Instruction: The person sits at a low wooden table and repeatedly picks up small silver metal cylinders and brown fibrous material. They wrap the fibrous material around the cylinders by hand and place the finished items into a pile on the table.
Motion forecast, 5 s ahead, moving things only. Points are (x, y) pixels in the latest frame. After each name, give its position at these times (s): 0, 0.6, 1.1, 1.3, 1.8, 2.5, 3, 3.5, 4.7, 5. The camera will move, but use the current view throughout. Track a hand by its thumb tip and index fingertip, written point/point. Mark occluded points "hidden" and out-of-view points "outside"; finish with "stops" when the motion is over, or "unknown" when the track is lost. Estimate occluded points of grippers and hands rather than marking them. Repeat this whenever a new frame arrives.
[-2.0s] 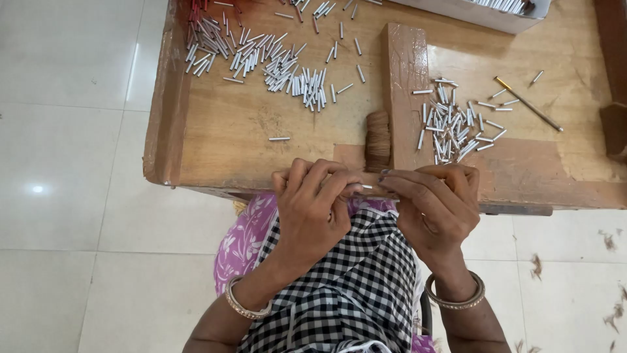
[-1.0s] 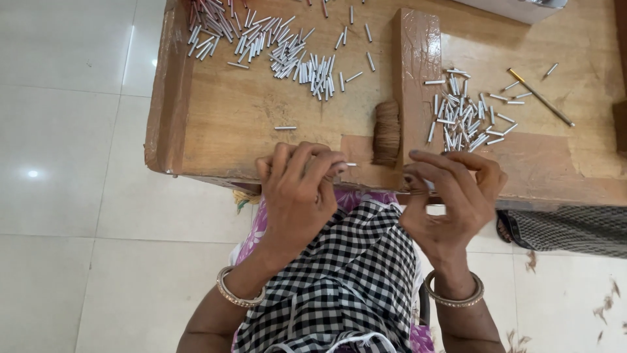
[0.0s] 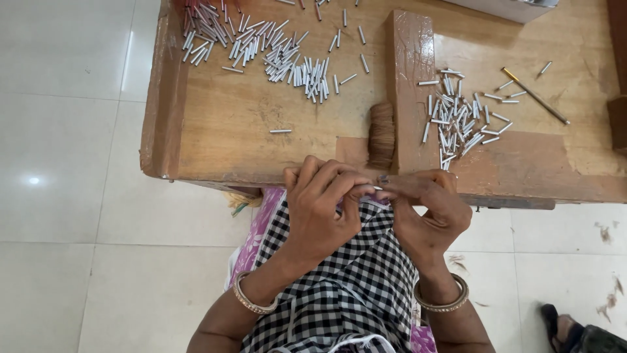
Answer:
small silver metal cylinder: (376, 187) (383, 199) (423, 133) stops
small silver metal cylinder: (280, 130) (280, 130) (280, 130) (280, 130) (280, 130) (280, 130) (294, 139) (375, 188) (355, 189) (358, 181)
tuft of brown fibres: hidden hidden hidden hidden (391, 161) (387, 181) (379, 177) (385, 188) (365, 188) (371, 181)
left hand: (358, 182)/(360, 183) (363, 192)/(370, 198) (375, 189)/(362, 140) (367, 173)/(359, 129) (380, 158)/(381, 137) (382, 188)/(382, 178) (285, 145)/(283, 131) (360, 183)/(364, 181) (349, 184)/(354, 180) (345, 180)/(353, 173)
right hand: (396, 188)/(389, 178) (398, 192)/(389, 194) (398, 161)/(402, 149) (383, 155)/(385, 149) (402, 171)/(407, 164) (412, 172)/(403, 171) (398, 178)/(389, 175) (401, 181)/(397, 179) (374, 177)/(372, 178) (378, 178)/(387, 169)

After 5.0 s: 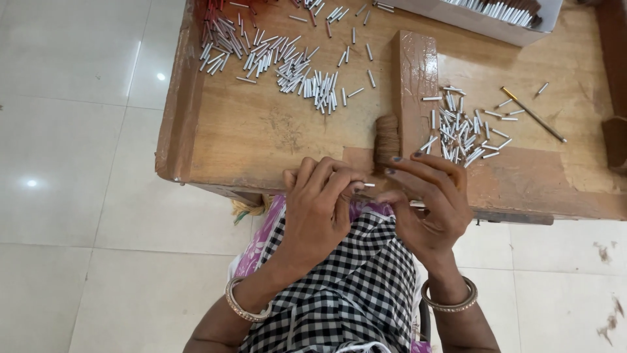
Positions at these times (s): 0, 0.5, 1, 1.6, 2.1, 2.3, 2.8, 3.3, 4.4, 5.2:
small silver metal cylinder: (367, 184) (361, 191) (367, 197) (362, 195) (349, 183) (351, 179) (359, 188) (374, 196) hidden hidden
tuft of brown fibres: (377, 186) (381, 191) (383, 196) (383, 195) (368, 184) (367, 180) (367, 190) (384, 198) hidden hidden
left hand: (352, 185)/(360, 178) (369, 195)/(363, 187) (375, 205)/(372, 195) (371, 201)/(368, 194) (358, 185)/(356, 181) (343, 181)/(357, 172) (354, 187)/(348, 189) (363, 195)/(363, 187) (375, 185)/(373, 145) (391, 178)/(389, 174)
right hand: (384, 184)/(393, 175) (405, 191)/(397, 176) (412, 195)/(394, 189) (405, 193)/(396, 182) (417, 188)/(409, 183) (391, 188)/(393, 177) (384, 193)/(378, 182) (399, 198)/(391, 190) (392, 166)/(395, 162) (407, 184)/(412, 177)

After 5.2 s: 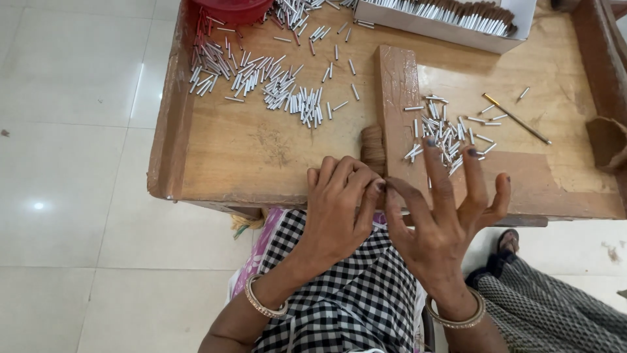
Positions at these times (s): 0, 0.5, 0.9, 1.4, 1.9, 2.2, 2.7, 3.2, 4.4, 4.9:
small silver metal cylinder: hidden hidden hidden (293, 146) (374, 198) (379, 207) (372, 198) (371, 197) hidden hidden
tuft of brown fibres: (385, 183) (382, 195) (379, 195) (390, 196) (383, 199) (388, 209) (382, 201) (379, 201) hidden hidden
left hand: (378, 186)/(376, 181) (361, 192)/(375, 194) (371, 197)/(371, 192) (291, 148)/(291, 141) (355, 201)/(368, 192) (365, 204)/(370, 200) (347, 194)/(355, 186) (348, 193)/(353, 184) (368, 181)/(366, 165) (377, 188)/(374, 182)
right hand: (394, 191)/(398, 183) (408, 193)/(398, 188) (405, 192)/(392, 190) (403, 195)/(396, 195) (390, 200)/(395, 196) (397, 206)/(399, 201) (398, 199)/(390, 183) (388, 199)/(379, 182) (377, 179)/(382, 174) (389, 193)/(396, 185)

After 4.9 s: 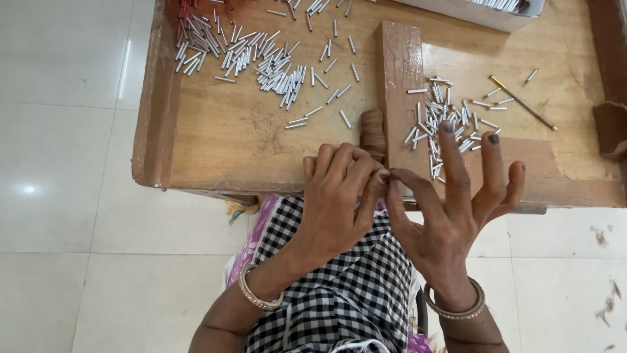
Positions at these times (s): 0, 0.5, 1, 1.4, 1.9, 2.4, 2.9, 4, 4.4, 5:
small silver metal cylinder: hidden hidden (325, 118) (391, 171) (393, 180) (387, 177) (376, 184) hidden hidden hidden
tuft of brown fibres: (387, 176) (386, 189) (403, 182) (411, 167) (415, 176) (396, 181) hidden hidden hidden hidden
tuft of brown fibres: hidden hidden hidden hidden hidden hidden hidden hidden (379, 164) (391, 183)
left hand: (381, 176)/(378, 171) (380, 193)/(378, 188) (316, 120)/(316, 121) (372, 172)/(378, 168) (365, 180)/(375, 176) (362, 179)/(368, 168) (360, 189)/(369, 173) (364, 193)/(354, 146) (373, 171)/(373, 157) (384, 185)/(384, 177)
right hand: (393, 182)/(400, 174) (415, 179)/(401, 177) (419, 180)/(411, 169) (418, 174)/(420, 174) (425, 205)/(424, 174) (402, 198)/(394, 171) (400, 187)/(390, 179) (381, 169)/(383, 163) (384, 170)/(389, 164) (395, 189)/(406, 166)

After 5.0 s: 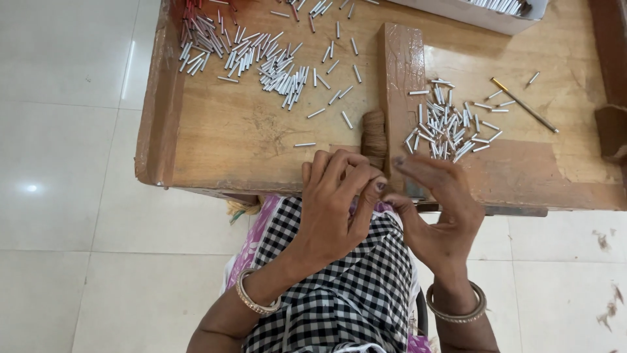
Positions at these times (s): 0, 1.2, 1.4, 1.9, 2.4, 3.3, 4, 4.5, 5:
small silver metal cylinder: (305, 145) (368, 189) (367, 189) (357, 186) (360, 184) (342, 192) (343, 197) (329, 174) (336, 179)
tuft of brown fibres: (385, 183) (379, 188) (379, 192) (364, 188) (368, 185) (367, 192) (368, 197) (346, 175) (355, 181)
left hand: (378, 185)/(378, 178) (349, 190)/(357, 183) (348, 192)/(356, 187) (347, 187)/(351, 177) (341, 182)/(341, 179) (357, 197)/(348, 190) (357, 204)/(353, 198) (339, 174)/(333, 171) (346, 181)/(341, 174)
right hand: (389, 189)/(399, 166) (393, 186)/(389, 181) (393, 183)/(386, 182) (384, 188)/(372, 180) (385, 190)/(370, 173) (385, 193)/(378, 181) (397, 191)/(383, 191) (380, 178)/(378, 167) (381, 181)/(369, 163)

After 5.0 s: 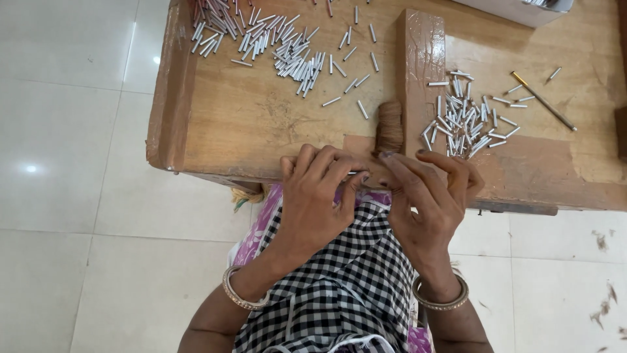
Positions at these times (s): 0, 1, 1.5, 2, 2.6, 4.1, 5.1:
small silver metal cylinder: (355, 173) (372, 185) (389, 196) hidden hidden hidden hidden
small silver metal cylinder: (331, 101) (331, 101) (331, 101) (331, 101) (331, 101) (331, 101) (396, 186)
tuft of brown fibres: (373, 176) (381, 187) hidden hidden hidden hidden hidden
left hand: (364, 175)/(359, 167) (352, 181)/(349, 180) (365, 194)/(356, 194) (358, 153)/(358, 111) (355, 154)/(363, 108) (386, 187)/(384, 182) (385, 180)/(384, 177)
right hand: (399, 177)/(390, 157) (392, 189)/(385, 175) (407, 193)/(402, 191) (414, 176)/(434, 162) (389, 167)/(391, 158) (409, 181)/(402, 175) (421, 181)/(417, 180)

